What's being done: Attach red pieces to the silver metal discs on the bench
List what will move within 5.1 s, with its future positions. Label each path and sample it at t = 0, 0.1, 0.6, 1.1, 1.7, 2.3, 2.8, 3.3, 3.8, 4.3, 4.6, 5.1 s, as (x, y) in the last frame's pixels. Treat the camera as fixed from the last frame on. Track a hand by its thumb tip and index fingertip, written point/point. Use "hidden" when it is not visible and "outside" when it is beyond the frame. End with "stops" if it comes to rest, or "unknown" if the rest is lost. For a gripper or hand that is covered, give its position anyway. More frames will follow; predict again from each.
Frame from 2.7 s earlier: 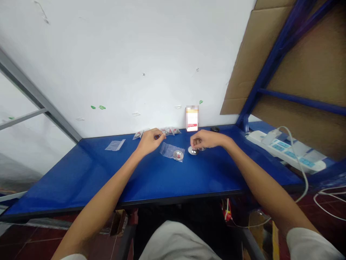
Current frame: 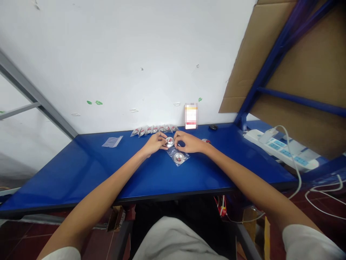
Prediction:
clear plastic bag with silver disc: (178, 155) (177, 155) (177, 153) (178, 153) (178, 153) (180, 154) (180, 154) (180, 156) (180, 155) (175, 150) (175, 150) (173, 147)
silver disc with red piece: (169, 142) (169, 142) (173, 149) (176, 150) (177, 150) (179, 153) (179, 154) (179, 155) (180, 155) (174, 152) (174, 153) (172, 149)
left hand: (170, 141)/(167, 138) (169, 142)/(166, 139) (173, 146)/(171, 145) (174, 145)/(175, 148) (175, 147)/(175, 147) (176, 150)/(177, 152) (177, 151)/(177, 151) (176, 155)/(176, 154) (176, 153)/(177, 153) (170, 140)/(172, 140) (171, 144)/(170, 141) (169, 137)/(169, 138)
right hand: (178, 147)/(176, 148) (177, 146)/(176, 148) (176, 144)/(175, 145) (175, 143)/(175, 145) (176, 142)/(176, 144) (176, 144)/(176, 146) (177, 144)/(176, 146) (177, 145)/(176, 147) (178, 146)/(176, 147) (179, 142)/(178, 143) (178, 142)/(176, 144) (176, 142)/(175, 139)

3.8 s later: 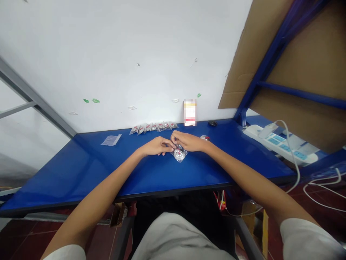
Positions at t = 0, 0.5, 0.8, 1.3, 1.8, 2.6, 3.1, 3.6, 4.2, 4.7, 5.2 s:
clear plastic bag with silver disc: (179, 152) (174, 147) (174, 148) (172, 144) (169, 141) (172, 142) (170, 139) (171, 142) stops
silver disc with red piece: (179, 152) (173, 149) (173, 150) (171, 146) (168, 144) (171, 144) (170, 140) (171, 143) stops
left hand: (175, 151)/(176, 150) (169, 138)/(171, 138) (170, 141)/(169, 139) (168, 134)/(168, 135) (162, 128)/(162, 129) (170, 136)/(168, 131) (165, 133)/(167, 133) (170, 137)/(169, 137) (170, 137)/(171, 137) (169, 137)/(169, 134) (167, 138)/(169, 139)
right hand: (177, 143)/(175, 144) (179, 139)/(177, 140) (177, 139)/(176, 141) (175, 139)/(174, 136) (172, 140)/(171, 133) (173, 137)/(173, 134) (176, 135)/(174, 132) (177, 136)/(173, 133) (175, 134)/(174, 136) (176, 137)/(174, 134) (178, 137)/(175, 139)

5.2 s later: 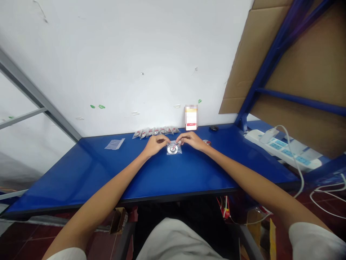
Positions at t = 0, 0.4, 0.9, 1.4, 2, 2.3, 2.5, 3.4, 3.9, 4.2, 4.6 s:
clear plastic bag with silver disc: (174, 148) (174, 148) (173, 148) (173, 149) (173, 147) (174, 147) (174, 148) (135, 134) (133, 134) stops
clear plastic bag: (115, 144) (115, 144) (115, 144) (115, 144) (115, 144) (115, 144) (115, 144) (115, 144) (115, 144) (116, 144) (125, 146)
left hand: (169, 142)/(171, 143) (172, 144)/(172, 143) (169, 144)/(171, 144) (173, 146)/(173, 146) (171, 142)/(172, 143) (170, 142)/(170, 144) (172, 144)/(171, 146) (137, 132)/(136, 133) (134, 128)/(133, 133) (124, 139)/(116, 136) (130, 149)/(129, 142)
right hand: (180, 141)/(177, 143) (175, 143)/(175, 140) (178, 143)/(176, 144) (177, 144)/(174, 145) (176, 141)/(174, 143) (176, 141)/(175, 143) (176, 142)/(175, 144) (179, 143)/(172, 143) (185, 135)/(179, 135) (198, 125)/(195, 125) (193, 132)/(189, 127)

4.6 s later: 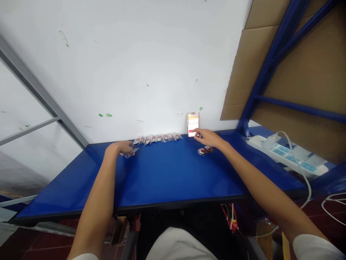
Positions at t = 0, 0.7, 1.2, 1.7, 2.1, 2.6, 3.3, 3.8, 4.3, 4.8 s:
clear plastic bag: (130, 152) (161, 151) (169, 156) (175, 154) (176, 155) (177, 156) (178, 156) (177, 155) (174, 152) (175, 145)
left hand: (134, 155)/(134, 149) (157, 153)/(161, 147) (170, 152)/(173, 146) (170, 148)/(172, 146) (172, 154)/(170, 151) (171, 150)/(173, 151) (173, 147)/(174, 148) (171, 148)/(171, 146) (171, 146)/(173, 143) (178, 148)/(176, 144)
right hand: (196, 138)/(192, 133) (184, 146)/(177, 140) (177, 151)/(173, 150) (178, 152)/(173, 152) (180, 158)/(175, 156) (180, 155)/(172, 153) (178, 152)/(177, 150) (177, 152)/(175, 149) (177, 149)/(179, 148) (176, 146)/(177, 147)

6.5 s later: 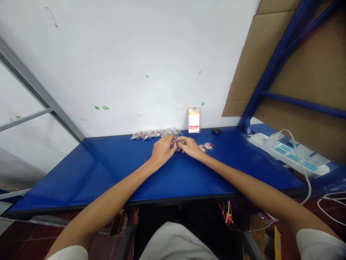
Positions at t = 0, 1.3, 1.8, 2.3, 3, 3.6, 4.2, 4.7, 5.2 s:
clear plastic bag: (177, 143) (178, 146) (178, 145) (175, 144) (172, 141) (174, 144) (176, 149) (173, 139) (170, 140)
silver disc with red piece: (202, 148) hidden hidden hidden (201, 148) (184, 142) (179, 148) (169, 149) (167, 145)
left hand: (174, 144)/(176, 141) (179, 152)/(183, 140) (178, 151)/(179, 141) (173, 148)/(175, 140) (169, 145)/(170, 136) (171, 150)/(173, 140) (178, 155)/(178, 148) (175, 145)/(180, 146) (172, 141)/(176, 142)
right hand: (178, 144)/(174, 143) (174, 147)/(175, 141) (173, 145)/(175, 141) (180, 140)/(180, 143) (203, 150)/(204, 149) (186, 140)/(186, 141) (183, 143)/(182, 144) (193, 134)/(193, 133) (210, 150)/(205, 144)

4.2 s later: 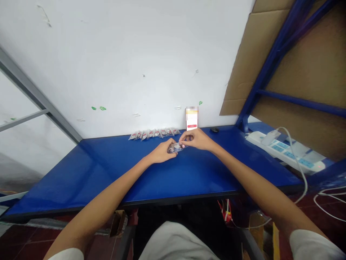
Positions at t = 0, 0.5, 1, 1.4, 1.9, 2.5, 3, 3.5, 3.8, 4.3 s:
clear plastic bag: (175, 148) (171, 139) (169, 139) (166, 139) (177, 142) (177, 148) (177, 150) (178, 151) (179, 150) (172, 144)
silver disc with red piece: (177, 147) (167, 148) (165, 145) (163, 145) hidden hidden hidden hidden hidden hidden
silver disc with red piece: (207, 145) (207, 145) (206, 144) (199, 144) (183, 136) (179, 147) (178, 149) (178, 151) (177, 153) (171, 149)
left hand: (177, 154)/(177, 147) (174, 144)/(178, 145) (171, 141)/(174, 142) (169, 142)/(171, 141) (176, 152)/(179, 151) (174, 158)/(181, 158) (174, 160)/(181, 158) (174, 161)/(182, 160) (174, 161)/(182, 160) (174, 153)/(178, 150)
right hand: (181, 143)/(180, 144) (191, 134)/(191, 132) (208, 149)/(203, 143) (199, 144)/(200, 143) (185, 139)/(188, 132) (182, 147)/(174, 140) (180, 148)/(177, 146) (183, 149)/(181, 149) (181, 147)/(178, 149) (177, 151)/(170, 145)

